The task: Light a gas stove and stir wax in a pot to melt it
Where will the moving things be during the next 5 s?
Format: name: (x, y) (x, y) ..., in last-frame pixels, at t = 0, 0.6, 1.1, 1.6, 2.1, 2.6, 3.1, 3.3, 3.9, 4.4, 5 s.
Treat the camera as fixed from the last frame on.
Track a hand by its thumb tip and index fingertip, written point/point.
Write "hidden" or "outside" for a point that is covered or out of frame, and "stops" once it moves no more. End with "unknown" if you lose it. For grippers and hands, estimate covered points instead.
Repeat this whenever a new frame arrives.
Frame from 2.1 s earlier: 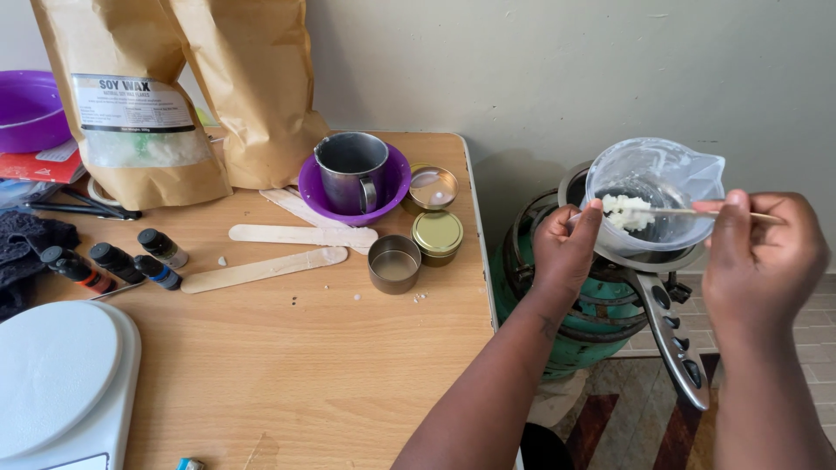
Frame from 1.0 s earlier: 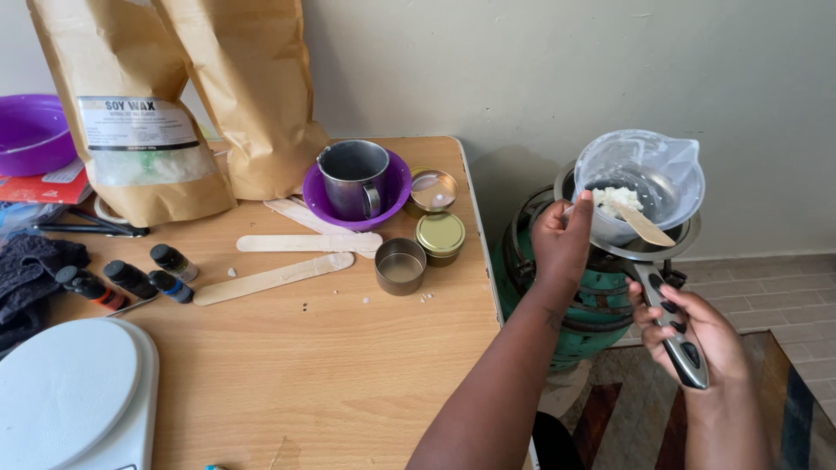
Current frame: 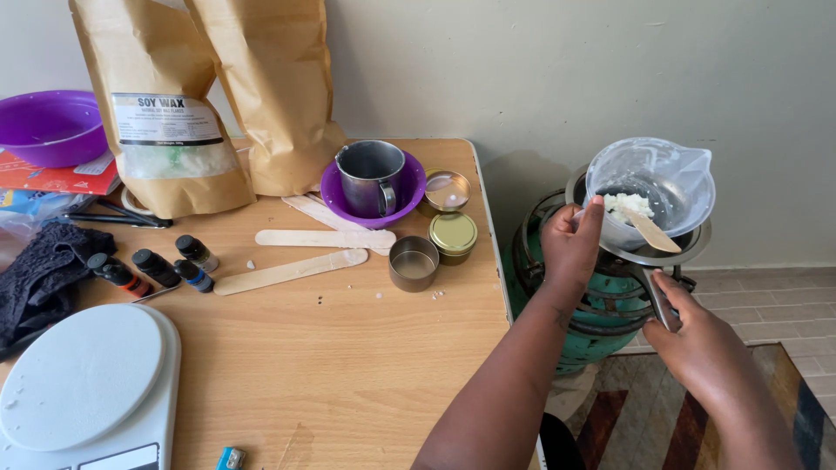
right hand: (649, 323)/(654, 270) (649, 325)/(666, 275) (657, 334)/(668, 276) (655, 331)/(667, 273) (650, 329)/(665, 272) (649, 327)/(664, 274) (649, 326)/(665, 272) (651, 329)/(664, 272) (648, 328)/(664, 272) (650, 329)/(663, 272) (672, 264)/(686, 224)

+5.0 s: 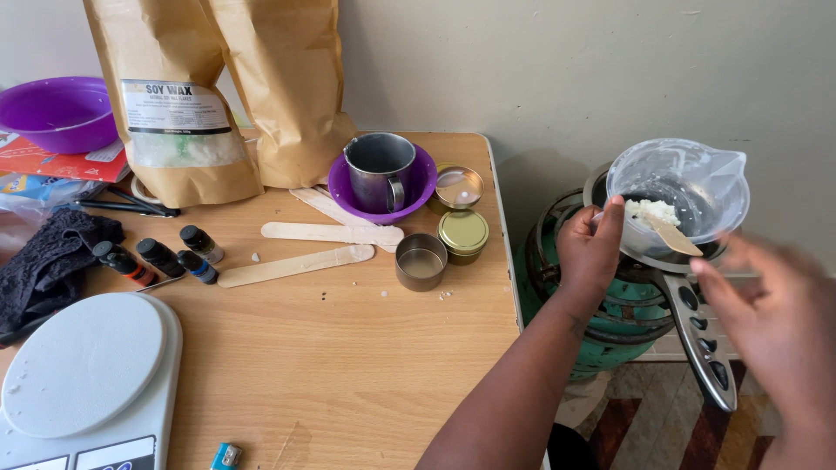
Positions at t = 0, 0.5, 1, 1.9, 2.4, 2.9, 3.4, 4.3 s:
wooden stirring stick: (671, 235) (719, 180) (704, 210) (703, 203) (704, 203) (731, 188) (710, 210) (703, 216)
right hand: (700, 274)/(717, 231) (760, 165)/(721, 167) (710, 192)/(689, 202) (724, 182)/(696, 196) (735, 205)/(707, 192) (780, 166)/(751, 173) (735, 184)/(706, 195) (722, 199)/(696, 206)

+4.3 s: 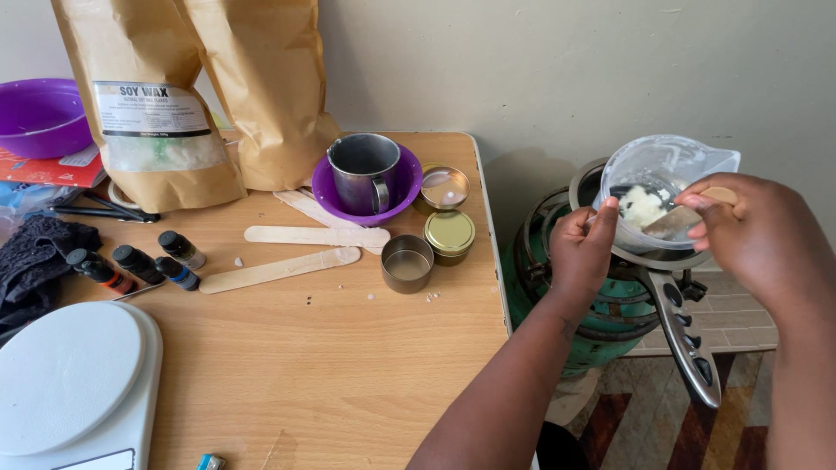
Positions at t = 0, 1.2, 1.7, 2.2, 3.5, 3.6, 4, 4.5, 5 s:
wooden stirring stick: (686, 213) (699, 185) (686, 213) (696, 180) (686, 182) (678, 187) (677, 220) (699, 186) (678, 197)
right hand: (703, 195)/(678, 203) (737, 155)/(710, 168) (727, 206)/(684, 205) (727, 168)/(710, 174) (725, 153)/(706, 163) (709, 160)/(689, 172) (713, 207)/(673, 209) (739, 164)/(715, 174) (709, 175)/(684, 185)

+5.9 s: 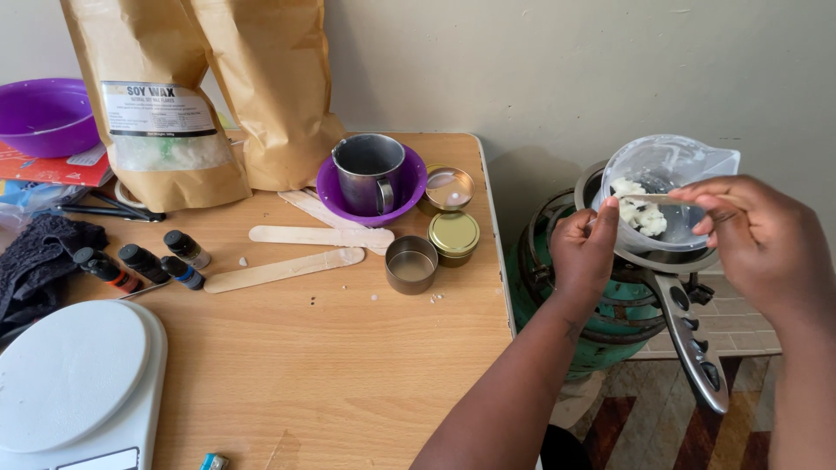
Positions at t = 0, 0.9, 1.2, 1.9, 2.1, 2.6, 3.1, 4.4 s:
wooden stirring stick: (673, 200) (677, 224) (682, 190) (696, 198) (702, 194) (691, 206) (671, 235) (673, 237)
right hand: (714, 198)/(683, 197) (720, 213)/(679, 213) (728, 193)/(699, 187) (702, 179)/(709, 194) (721, 167)/(730, 181) (688, 188)/(701, 200) (793, 304)/(803, 274) (587, 309)/(598, 310)

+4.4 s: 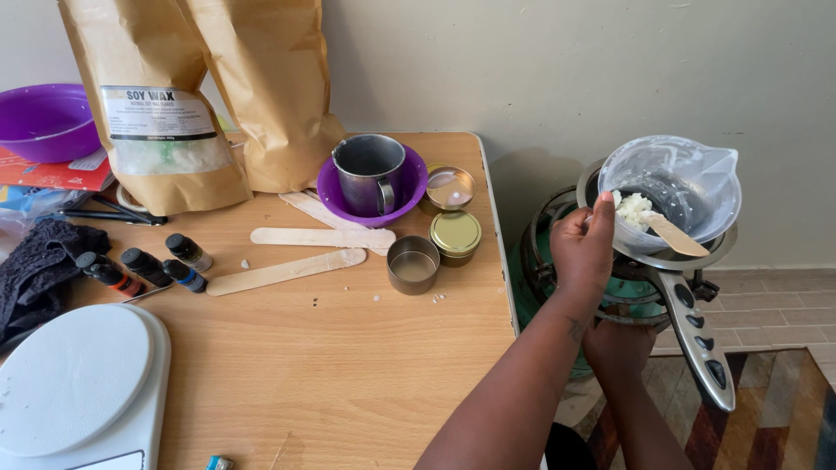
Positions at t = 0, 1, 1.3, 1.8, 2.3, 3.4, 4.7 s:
left hand: (605, 199)/(581, 242) (608, 200)/(604, 247) stops
right hand: (589, 308)/(601, 309) (600, 301)/(596, 331) (599, 301)/(596, 330) (600, 302)/(596, 329) (602, 303)/(597, 328) (603, 304)/(599, 327) (601, 308)/(599, 335)

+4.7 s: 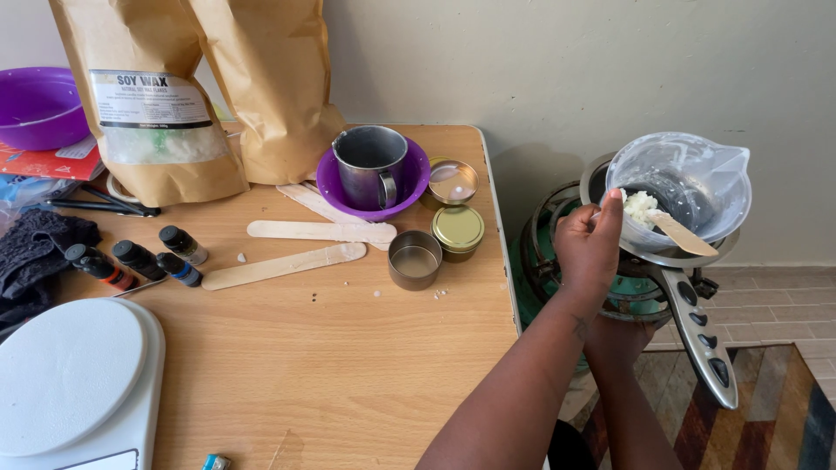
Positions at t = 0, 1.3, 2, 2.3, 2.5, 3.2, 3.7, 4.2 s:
right hand: (600, 305)/(599, 332) (596, 306)/(596, 334) (592, 314)/(596, 333) (587, 308)/(592, 327) (600, 309)/(598, 337) (600, 312)/(595, 336) (601, 322)/(593, 344) (593, 309)/(598, 333)

